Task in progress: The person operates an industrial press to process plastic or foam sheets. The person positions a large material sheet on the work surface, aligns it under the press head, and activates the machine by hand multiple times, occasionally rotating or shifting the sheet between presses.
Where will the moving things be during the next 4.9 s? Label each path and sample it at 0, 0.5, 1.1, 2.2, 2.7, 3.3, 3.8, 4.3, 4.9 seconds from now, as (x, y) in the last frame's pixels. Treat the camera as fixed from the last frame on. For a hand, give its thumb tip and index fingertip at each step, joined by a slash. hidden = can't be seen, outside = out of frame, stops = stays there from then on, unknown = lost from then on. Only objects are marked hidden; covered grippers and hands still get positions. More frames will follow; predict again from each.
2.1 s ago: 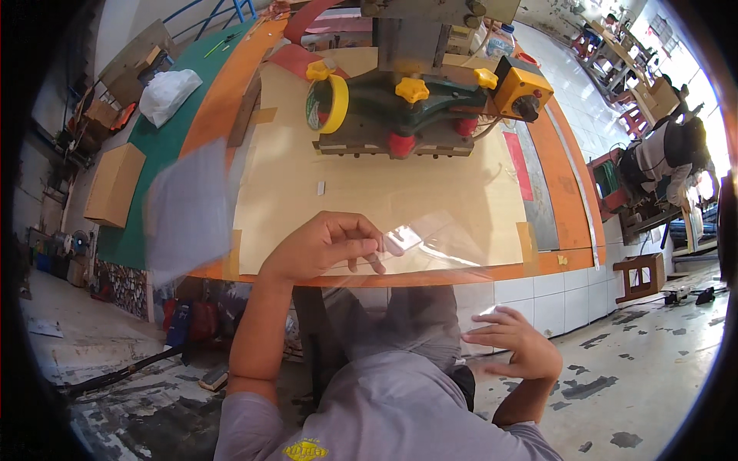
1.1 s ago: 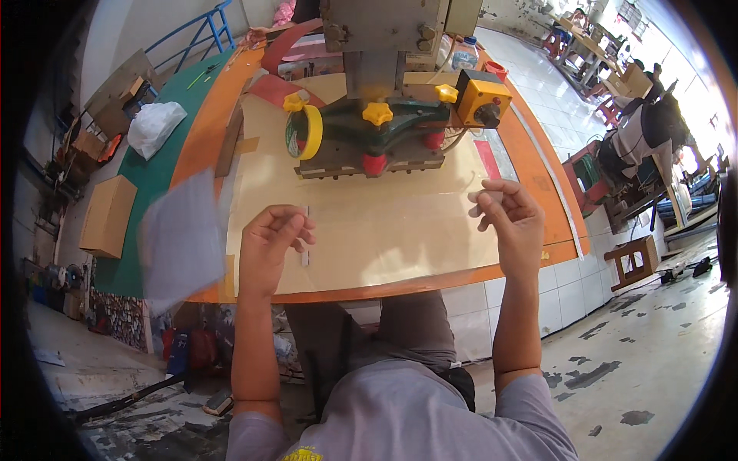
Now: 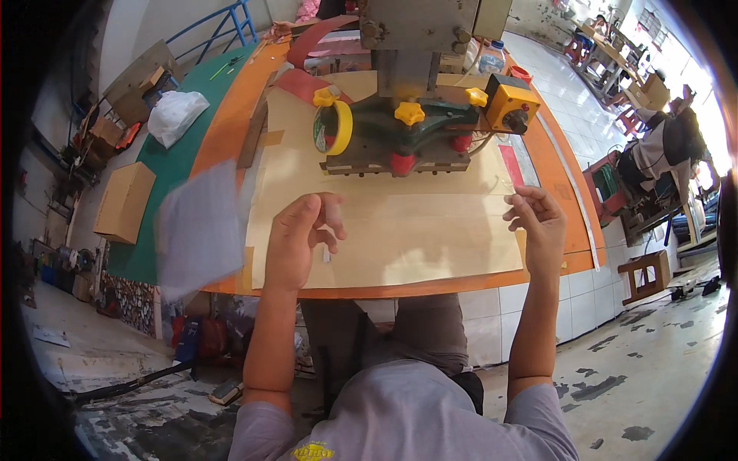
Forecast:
clear plastic sheet: (421, 213) (454, 250) (501, 254) hidden hidden hidden hidden hidden hidden
clear plastic sheet: hidden hidden hidden hidden hidden (197, 228) (216, 227) (288, 262) (419, 248)
left hand: (312, 195)/(337, 198) (390, 250)/(392, 229) (458, 232)/(458, 196) (199, 247)/(191, 229) (218, 256)/(212, 244) (190, 232)/(191, 233) (238, 257)/(234, 250) (286, 288)/(264, 262) (394, 299)/(384, 261)
right hand: (514, 195)/(513, 187) (538, 213)/(538, 204) (443, 350)/(494, 322) (528, 338)/(528, 333) (466, 345)/(468, 344) (458, 325)/(458, 322) (327, 315)/(313, 290) (309, 273)/(304, 260) (475, 278)/(486, 252)

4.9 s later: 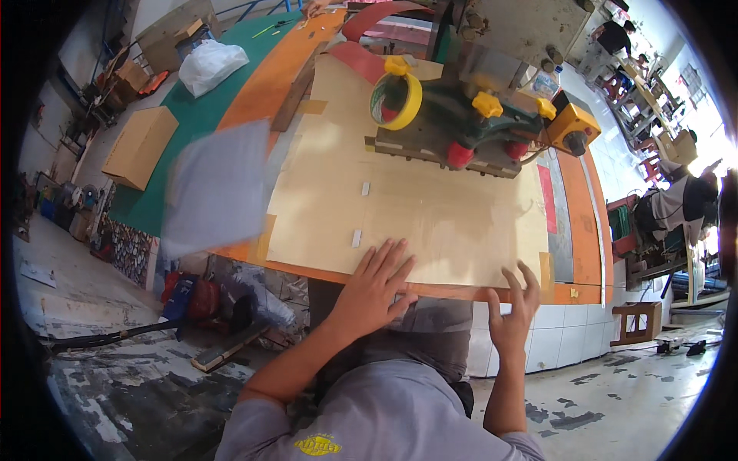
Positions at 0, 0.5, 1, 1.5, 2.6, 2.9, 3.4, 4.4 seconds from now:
clear plastic sheet: (447, 248) (433, 234) (430, 234) (429, 234) stops
left hand: (413, 295)/(411, 254) (412, 265)/(405, 227) (404, 263)/(400, 225) (368, 261)/(370, 231) (342, 273)/(336, 243) (338, 278)/(333, 249) (337, 279)/(334, 251) (366, 170)/(365, 151)
right hand: (495, 288)/(510, 265) (489, 259)/(496, 235) (490, 257)/(497, 231) (490, 256)/(497, 230) (510, 279)/(506, 264) (508, 289)/(502, 269) (506, 290)/(502, 270) (491, 198)/(496, 175)

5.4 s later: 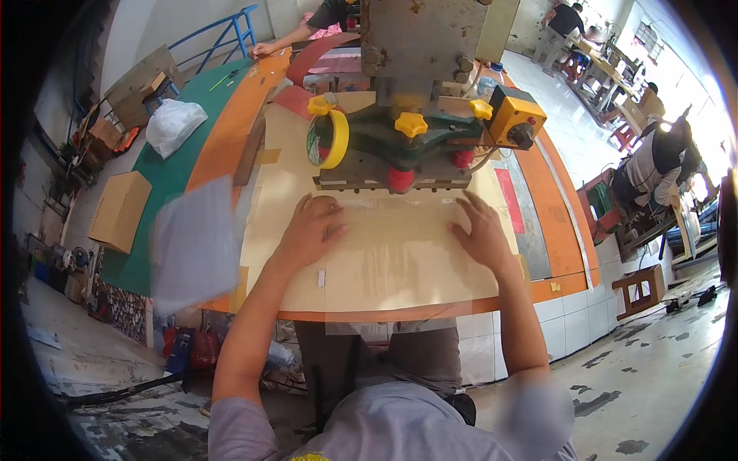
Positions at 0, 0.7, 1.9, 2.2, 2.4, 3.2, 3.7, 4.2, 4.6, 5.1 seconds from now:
clear plastic sheet: (394, 259) (394, 247) (392, 248) (395, 249) (395, 249) (395, 249) (395, 249) (393, 249) (395, 256) (422, 293)
left hand: (342, 229)/(341, 210) (373, 241)/(361, 207) (323, 278)/(317, 245) (303, 301)/(294, 278) (301, 301)/(294, 281) (388, 381)/(403, 362) (390, 388)/(385, 379) (313, 322)/(306, 319) (304, 309)/(292, 286) (304, 309)/(295, 287)
right hand: (451, 223)/(461, 192) (415, 232)/(428, 197) (461, 260)/(468, 231) (487, 275)/(487, 256) (492, 277)/(492, 262) (393, 410)/(382, 396) (393, 409)/(385, 394) (408, 316)/(405, 286) (424, 304)/(409, 283) (482, 308)/(467, 289)

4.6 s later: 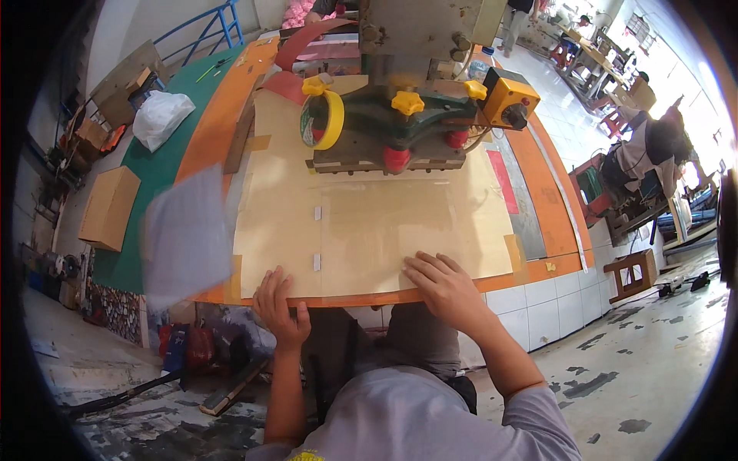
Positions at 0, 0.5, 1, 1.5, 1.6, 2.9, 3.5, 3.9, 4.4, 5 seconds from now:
clear plastic sheet: (390, 240) (419, 275) (546, 347) hidden hidden hidden hidden hidden hidden hidden
clear plastic sheet: hidden hidden hidden hidden hidden (407, 283) (391, 248) (387, 245) (385, 245) (391, 243)
left hand: (301, 297)/(288, 274) (300, 297)/(290, 275) (293, 295)/(283, 275) (219, 273)/(213, 258) (222, 273)/(216, 261) (387, 331)/(379, 292) (379, 309)/(361, 271) (378, 307)/(361, 268) (325, 277)/(326, 249) (327, 273)/(328, 244)
right hand: (421, 287)/(405, 266) (480, 288)/(465, 269) (579, 329)/(577, 324) (497, 353)/(499, 344) (471, 358)/(473, 353) (471, 300)/(467, 298) (461, 272)/(461, 252) (461, 268)/(458, 247) (457, 267)/(455, 243) (459, 264)/(458, 240)

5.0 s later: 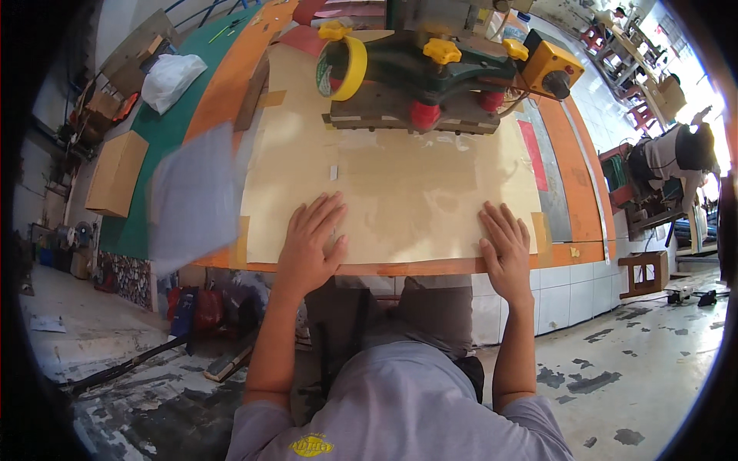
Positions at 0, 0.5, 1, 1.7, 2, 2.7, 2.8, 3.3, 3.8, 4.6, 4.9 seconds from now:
left hand: (339, 237)/(342, 205) (340, 235)/(342, 203) (339, 236)/(341, 204) (310, 270)/(294, 243) unknown
right hand: (482, 237)/(482, 211) (483, 235)/(483, 209) (484, 235)/(484, 209) (505, 266)/(509, 238) (505, 266)/(509, 237) (502, 193)/(506, 174) (490, 177)/(496, 154) (474, 158)/(475, 139) (435, 183)/(442, 147) (433, 174)/(443, 140) (432, 173)/(443, 139)

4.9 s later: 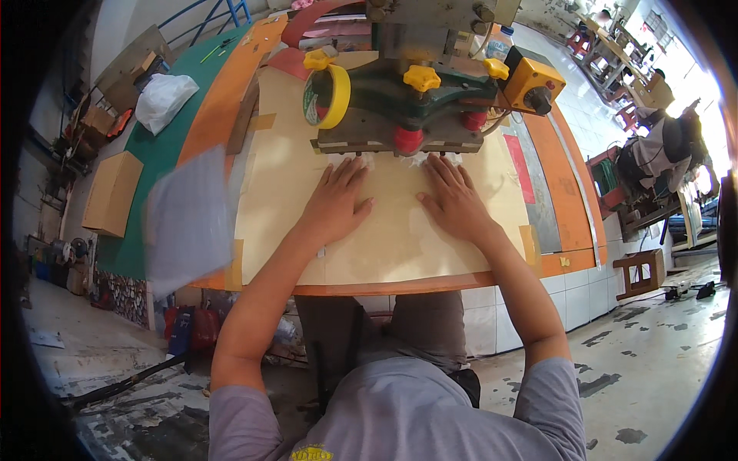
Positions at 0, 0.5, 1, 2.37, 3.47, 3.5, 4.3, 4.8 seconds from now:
clear plastic sheet: (394, 216) (394, 218) (398, 216) (398, 216) (400, 224) (403, 225) (512, 314) hidden
left hand: (368, 199)/(362, 164) (329, 260)/(327, 225) (319, 270)/(311, 250) (312, 270)/(308, 261) (311, 268)/(309, 261) (311, 268)/(309, 261) (226, 252)/(221, 240) (209, 260)/(202, 245)
right hand: (421, 193)/(430, 159) (468, 234)/(472, 203) (493, 239)/(489, 224) (502, 245)/(499, 252) (442, 270)/(427, 246) (443, 271)/(428, 247) (551, 326)/(546, 315) (445, 355)/(446, 354)

